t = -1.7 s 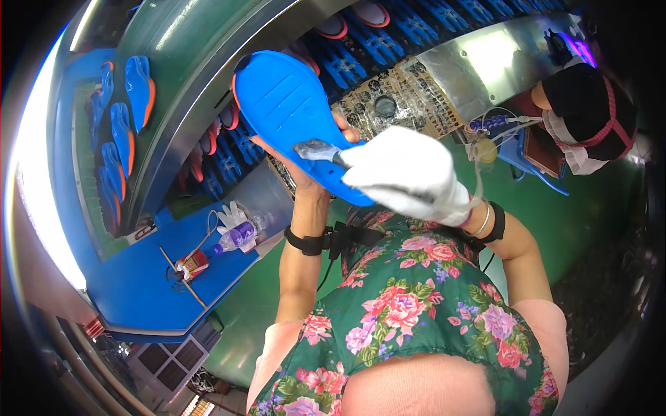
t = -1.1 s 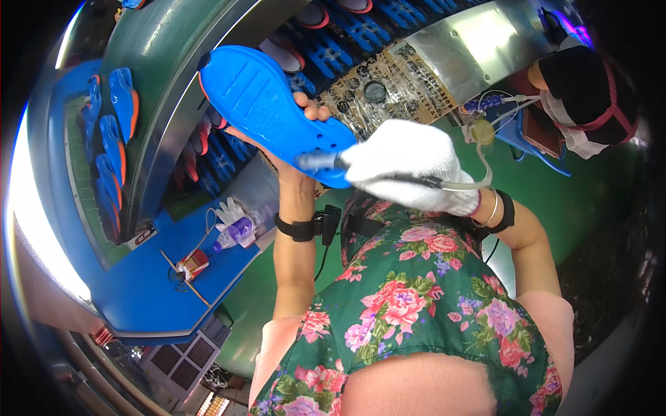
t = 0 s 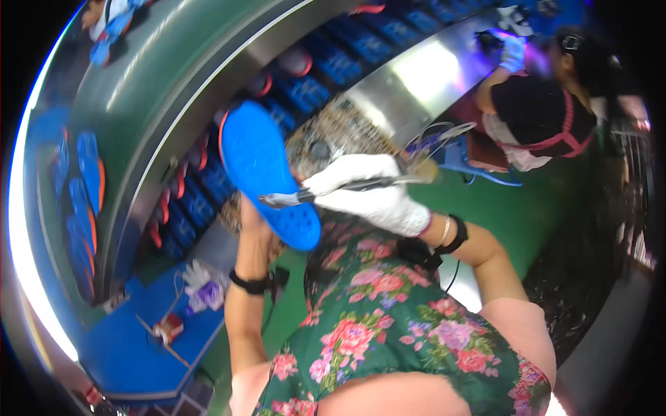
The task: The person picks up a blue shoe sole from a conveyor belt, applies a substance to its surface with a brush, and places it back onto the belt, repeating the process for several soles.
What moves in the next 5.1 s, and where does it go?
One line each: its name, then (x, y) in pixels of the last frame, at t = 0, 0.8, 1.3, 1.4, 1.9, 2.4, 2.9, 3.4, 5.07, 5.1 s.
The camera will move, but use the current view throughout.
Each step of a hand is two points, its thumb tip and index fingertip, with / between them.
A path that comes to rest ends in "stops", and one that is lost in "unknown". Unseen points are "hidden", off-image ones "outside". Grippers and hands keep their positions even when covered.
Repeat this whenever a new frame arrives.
black-handled glue brush with tube: (312, 194) (332, 192) (284, 159) (286, 174) (289, 200) (290, 191) (307, 235) (308, 235) (320, 187) (321, 177)
blue shoe sole with orange edge: (266, 175) (296, 180) (291, 191) (294, 187) (271, 177) (252, 167) (251, 167) (266, 164) (280, 151) (285, 148)
left hand: (241, 173)/(283, 157) (265, 197)/(308, 161) (278, 202)/(306, 169) (284, 200)/(308, 169) (252, 196)/(290, 160) (231, 187)/(275, 141) (222, 186)/(270, 138) (234, 179)/(293, 144) (249, 163)/(296, 139) (252, 164)/(298, 141)
right hand: (322, 201)/(318, 188) (341, 207)/(336, 193) (310, 196)/(287, 181) (308, 209)/(283, 200) (310, 212)/(301, 202) (311, 214)/(294, 208) (324, 238)/(311, 230) (327, 251)/(318, 251) (333, 194)/(328, 186) (333, 180)/(328, 173)

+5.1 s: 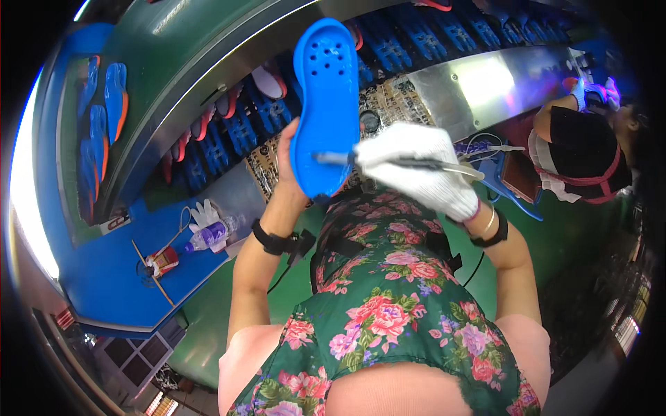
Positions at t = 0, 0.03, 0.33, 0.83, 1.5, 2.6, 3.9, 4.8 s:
black-handled glue brush with tube: (359, 159) (362, 149) (370, 85) (372, 148) (351, 168) (403, 144) (340, 104) (313, 196)
blue shoe sole with orange edge: (326, 112) (330, 111) (338, 126) (177, 138) (131, 107) (119, 86) stops
blue shoe sole with orange edge: hidden hidden hidden hidden hidden (210, 39) (329, 148) (296, 144)
left hand: (286, 118)/(341, 106) (289, 120)/(342, 109) (302, 131)/(354, 123) (143, 208)/(205, 112) (141, 108)/(107, 125) (197, 83)/(176, 68) (267, 144)/(320, 109) (237, 146)/(311, 118)
right hand: (371, 171)/(368, 161) (373, 156)/(371, 147) (376, 108)/(364, 105) (385, 155)/(377, 141) (355, 172)/(350, 163) (402, 150)/(398, 138) (352, 143)/(344, 125) (336, 208)/(325, 198)

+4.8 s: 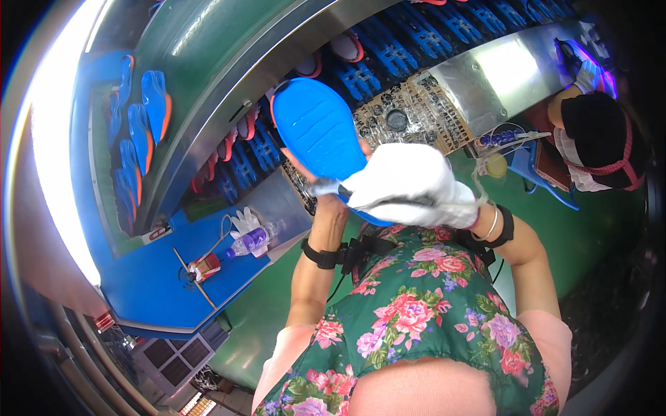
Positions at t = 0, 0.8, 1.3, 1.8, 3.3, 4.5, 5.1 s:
black-handled glue brush with tube: (349, 191) (363, 181) (366, 211) (372, 201) (383, 112) (364, 154) (371, 176)
blue shoe sole with orange edge: (331, 148) (305, 142) (328, 130) (350, 136) (370, 153) (328, 117) (319, 118)
left hand: (276, 153)/(342, 122) (253, 152)/(312, 112) (266, 117)/(346, 103) (296, 103)/(368, 112) (350, 163)/(381, 141) (298, 137)/(350, 98) (289, 131)/(349, 96)
right hand: (370, 202)/(359, 192) (380, 210)/(370, 199) (384, 228)/(369, 226) (388, 221)/(380, 219) (395, 155)/(379, 134) (380, 179)/(370, 170) (385, 200)/(376, 193)

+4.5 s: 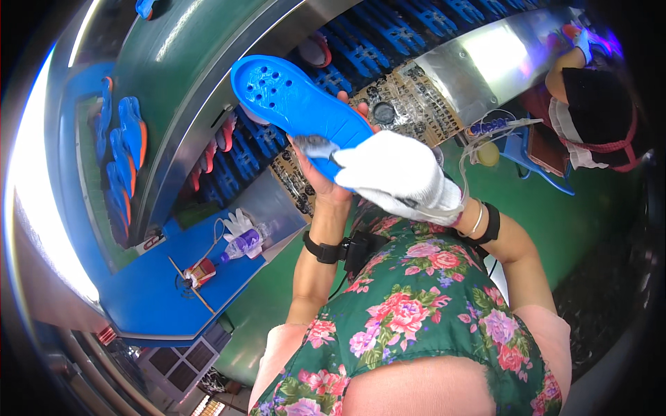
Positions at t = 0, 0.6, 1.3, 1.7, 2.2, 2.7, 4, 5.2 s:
black-handled glue brush with tube: (341, 155) (351, 177) (359, 207) (362, 202) (359, 217) (360, 201) (374, 153) (408, 150)
blue shoe sole with orange edge: (307, 116) (298, 119) (321, 120) (348, 125) (346, 125) (327, 117) (130, 129) (130, 129)
left hand: (277, 141)/(327, 96) (267, 135)/(326, 94) (274, 136)/(340, 107) (305, 130)/(359, 123) (301, 128)/(356, 122) (288, 122)/(343, 108) (141, 168)/(164, 121) outside
right hand: (360, 180)/(348, 172) (367, 200)/(357, 194) (378, 221)/(367, 218) (386, 225)/(367, 225) (383, 223)/(373, 222) (375, 202)/(369, 194) (379, 156)/(371, 144) (412, 152)/(409, 143)

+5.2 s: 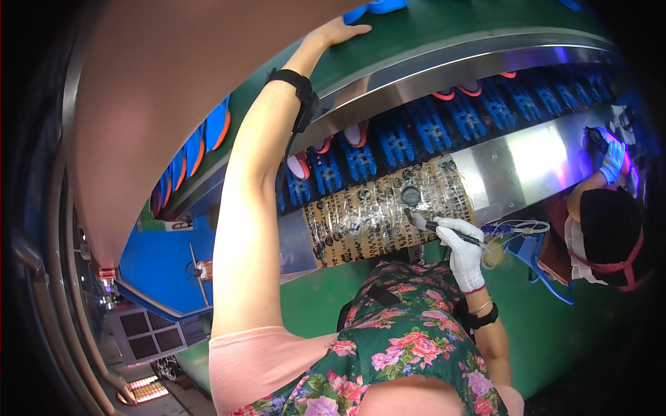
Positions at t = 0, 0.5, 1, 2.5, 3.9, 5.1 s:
black-handled glue brush with tube: (437, 228) (440, 229) (401, 200) (382, 193) (385, 242) (393, 267)
blue shoe sole with orange edge: (355, 14) (293, 96) (344, 184) (377, 205) (352, 193) (388, 203)
left hand: (362, 29)/(337, 7) (275, 125)/(271, 126) (342, 201)/(355, 177) (334, 193)/(377, 174) (310, 195)/(370, 188) (355, 169)/(408, 191)
right hand: (440, 230)/(439, 222) (443, 232)/(442, 221) (416, 210)/(411, 193) (391, 223)/(381, 211) (389, 266)/(382, 256) (405, 265)/(401, 259)

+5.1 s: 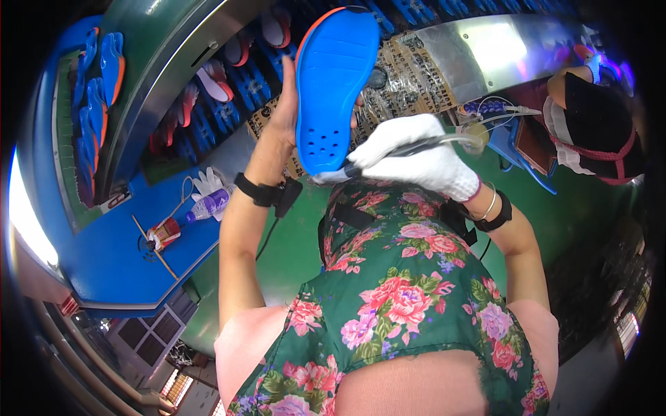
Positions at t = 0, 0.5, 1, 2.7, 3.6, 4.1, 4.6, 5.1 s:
black-handled glue brush with tube: (356, 170) (377, 103) (370, 94) (332, 144) (343, 160) (344, 174) (348, 180) (343, 178)
blue shoe sole with orange edge: (331, 92) (355, 98) (332, 91) (283, 78) (301, 66) (326, 72) (329, 74) (318, 69)
left hand: (279, 59)/(356, 73) (344, 101)/(365, 97) (293, 107)/(349, 68) (251, 99)/(317, 54) (254, 85)/(338, 60) (267, 78)/(346, 63) (275, 76)/(346, 65) (274, 71)/(345, 58)
right hand: (372, 164)/(365, 156) (390, 117)/(385, 105) (388, 118)/(385, 102) (355, 152)/(343, 140) (363, 183)/(353, 177) (365, 197)/(350, 190) (373, 193)/(361, 185) (364, 174)/(359, 166)

